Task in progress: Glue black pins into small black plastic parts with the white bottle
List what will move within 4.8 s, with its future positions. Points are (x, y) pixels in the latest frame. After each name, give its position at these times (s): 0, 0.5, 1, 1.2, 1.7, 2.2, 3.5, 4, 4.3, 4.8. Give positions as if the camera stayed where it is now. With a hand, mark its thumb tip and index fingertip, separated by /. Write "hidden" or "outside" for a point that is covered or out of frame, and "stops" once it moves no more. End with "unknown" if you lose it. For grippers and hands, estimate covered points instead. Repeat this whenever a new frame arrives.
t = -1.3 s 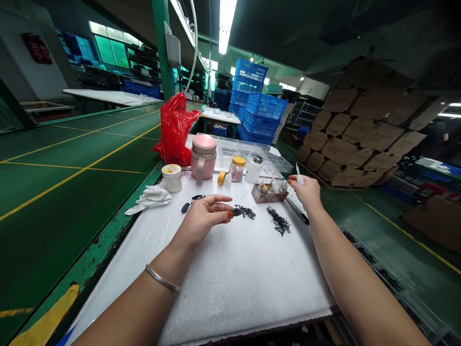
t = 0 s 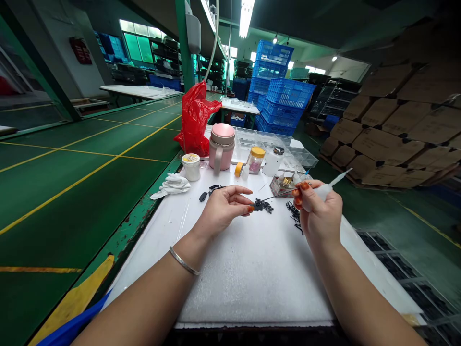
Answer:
white glue bottle: (324, 190) (331, 193) (359, 166) (334, 167) (346, 166) (302, 185) (273, 215) (275, 209) (275, 210) (274, 214)
small black plastic part: (256, 206) (256, 205) (254, 199) (250, 196) (251, 198) (252, 196) (257, 207) stops
thin metal needle: (278, 195) (282, 193) (323, 172) (314, 175) (322, 173) hidden hidden hidden hidden hidden
left hand: (256, 208)/(253, 194) (255, 207)/(252, 193) (255, 202)/(251, 190) (252, 200)/(246, 189) (254, 200)/(248, 190) (252, 199)/(247, 189) (261, 210)/(257, 201) (263, 211)/(258, 207) stops
right hand: (300, 183)/(301, 189) (307, 183)/(307, 187) (338, 163)/(336, 166) (324, 168)/(323, 170) (334, 165)/(332, 168) (288, 184)/(286, 181) (262, 215)/(267, 222) (258, 215)/(262, 222) stops

